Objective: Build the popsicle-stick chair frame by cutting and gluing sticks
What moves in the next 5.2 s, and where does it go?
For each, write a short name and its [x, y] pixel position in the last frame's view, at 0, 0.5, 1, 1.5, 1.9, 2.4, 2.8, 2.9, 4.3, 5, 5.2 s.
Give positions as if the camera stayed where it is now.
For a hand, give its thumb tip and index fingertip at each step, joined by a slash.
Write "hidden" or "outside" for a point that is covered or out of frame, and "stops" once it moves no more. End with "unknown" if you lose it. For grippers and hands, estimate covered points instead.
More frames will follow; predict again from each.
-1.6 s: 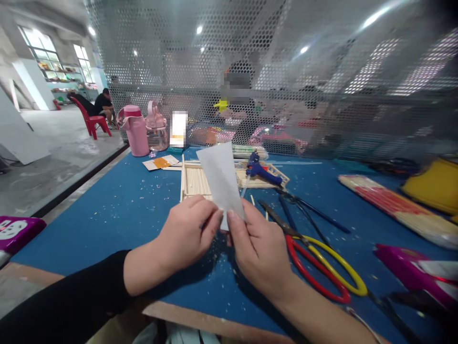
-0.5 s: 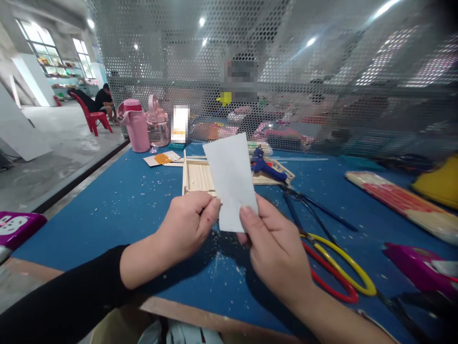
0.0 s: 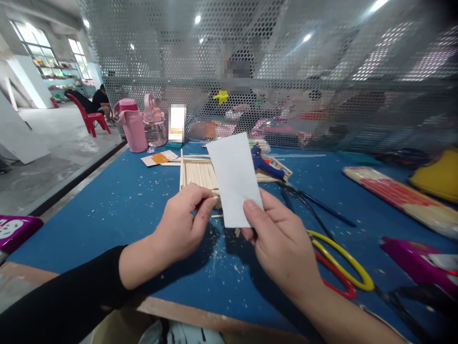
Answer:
white sandpaper sheet: [235, 181] [231, 181] [223, 171] [256, 173] [246, 209] [240, 220] stops
wooden stick chair frame: [198, 176] [198, 176] [198, 176] [198, 176] [198, 176] [198, 176] [198, 176] [198, 176] [189, 183] [193, 186] [193, 189]
short thin wooden stick: [217, 198] [220, 203] [220, 201] [193, 177] [210, 189] [211, 197] [199, 187] [191, 190] [192, 192] [200, 192] [200, 192]
left hand: [213, 199]/[215, 207] [216, 205]/[219, 210] [216, 197]/[215, 209] [192, 176]/[195, 186] [201, 186]/[202, 194] [210, 197]/[207, 212] [184, 170]/[187, 186] [173, 171]/[176, 177] [192, 201]/[193, 200] [188, 199]/[190, 200] [187, 198]/[189, 199]
right hand: [241, 198]/[226, 199] [241, 198]/[226, 198] [243, 200]/[230, 184] [264, 193]/[253, 170] [254, 212]/[258, 200] [213, 197]/[208, 199] [204, 187]/[203, 191] [199, 191]/[199, 194] [195, 198]/[189, 198] outside unknown

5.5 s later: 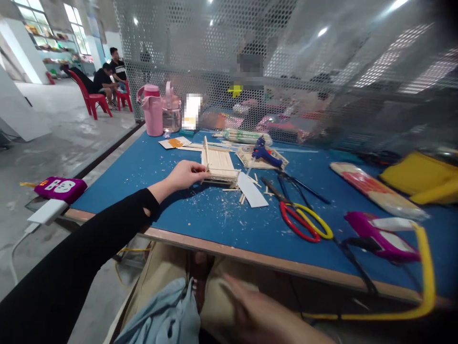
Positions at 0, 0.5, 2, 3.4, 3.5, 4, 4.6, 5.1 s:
left hand: [209, 175]/[209, 177] [211, 175]/[210, 178] [216, 178]/[218, 176] [213, 172]/[215, 173] stops
right hand: [217, 324]/[204, 311] [185, 282]/[174, 278] [219, 174]/[221, 178] [214, 170]/[217, 174] [215, 169]/[217, 174] [221, 164]/[218, 162] [214, 163]/[216, 165] [217, 162]/[220, 165]

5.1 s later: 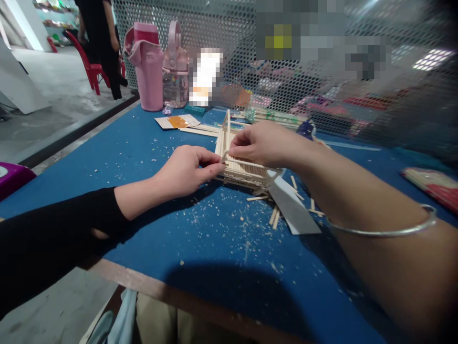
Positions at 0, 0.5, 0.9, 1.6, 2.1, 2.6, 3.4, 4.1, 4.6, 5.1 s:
wooden stick chair frame: [243, 160] [246, 156] [251, 158] [249, 144] [246, 143] [245, 144] [241, 134] [239, 142] [234, 145] [233, 144]
short thin wooden stick: [244, 162] [241, 168] [257, 160] [251, 153] [247, 151] [245, 149] [242, 144] [235, 165] stops
left hand: [223, 167]/[225, 171] [228, 170]/[231, 174] [230, 162]/[229, 172] [237, 159]/[235, 174] [238, 159]/[237, 174] [237, 162]/[235, 175] [228, 147]/[217, 175] [234, 173]/[240, 189] [236, 174]/[245, 190] [236, 173]/[242, 194]
right hand: [233, 153]/[238, 157] [255, 178]/[251, 186] [297, 145]/[292, 137] [251, 158]/[253, 151] [246, 157]/[247, 149] [247, 160]/[241, 156] [274, 139]/[252, 132] [250, 159]/[242, 171] [241, 160]/[256, 163] [243, 167]/[256, 181]

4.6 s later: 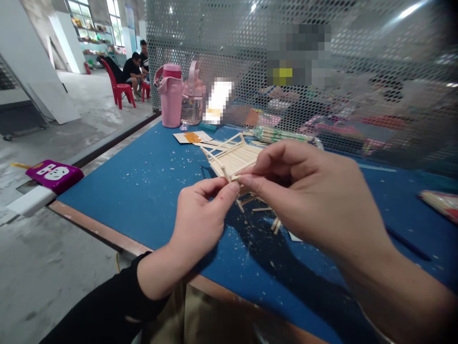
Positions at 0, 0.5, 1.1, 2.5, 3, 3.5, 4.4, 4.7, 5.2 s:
wooden stick chair frame: [239, 161] [238, 161] [237, 159] [246, 148] [251, 142] [256, 146] [250, 148] stops
short thin wooden stick: [238, 177] [238, 175] [240, 173] [269, 144] hidden hidden hidden hidden hidden
left hand: [240, 182]/[247, 195] [240, 182]/[244, 197] [229, 186]/[242, 195] [257, 174]/[260, 161] [257, 163]/[277, 149] unknown
right hand: [244, 173]/[254, 175] [246, 177]/[253, 187] [242, 175]/[250, 180] [262, 154]/[274, 162] [270, 148]/[283, 156] [264, 150]/[279, 157] [259, 153]/[275, 158] stops

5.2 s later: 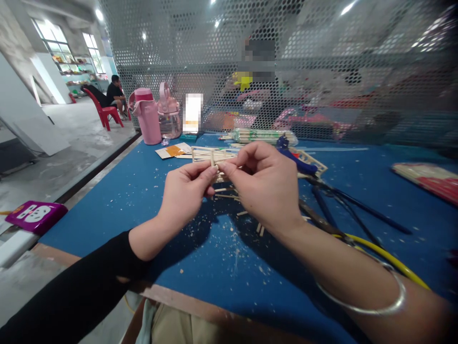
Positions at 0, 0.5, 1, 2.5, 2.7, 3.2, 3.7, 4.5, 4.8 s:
left hand: [219, 167]/[225, 163] [219, 164]/[222, 167] [219, 166]/[222, 169] [216, 163]/[217, 170] [216, 163]/[218, 170] [217, 165]/[220, 170] stops
right hand: [223, 164]/[237, 167] [224, 164]/[232, 165] [223, 164]/[233, 165] [224, 163]/[237, 161] [224, 164]/[235, 162] [222, 165]/[235, 161] [221, 170]/[229, 163] [221, 164]/[230, 149] [221, 164]/[229, 153]

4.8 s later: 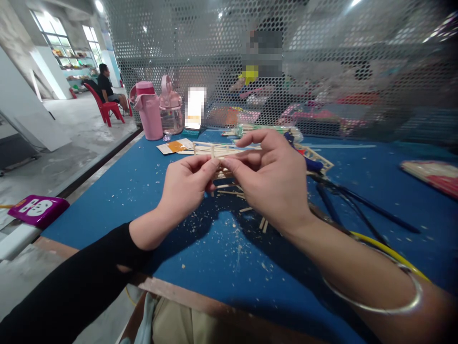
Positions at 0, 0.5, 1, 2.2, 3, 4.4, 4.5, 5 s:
left hand: [221, 158]/[226, 166] [221, 159]/[226, 165] [221, 159]/[227, 166] [222, 161]/[219, 177] [220, 159]/[221, 175] [217, 159]/[223, 172] [215, 158]/[223, 170] [216, 158]/[217, 169]
right hand: [225, 159]/[234, 146] [226, 162]/[225, 143] [225, 160]/[231, 152] [224, 161]/[237, 156] [229, 158]/[240, 146] [224, 163]/[238, 152] stops

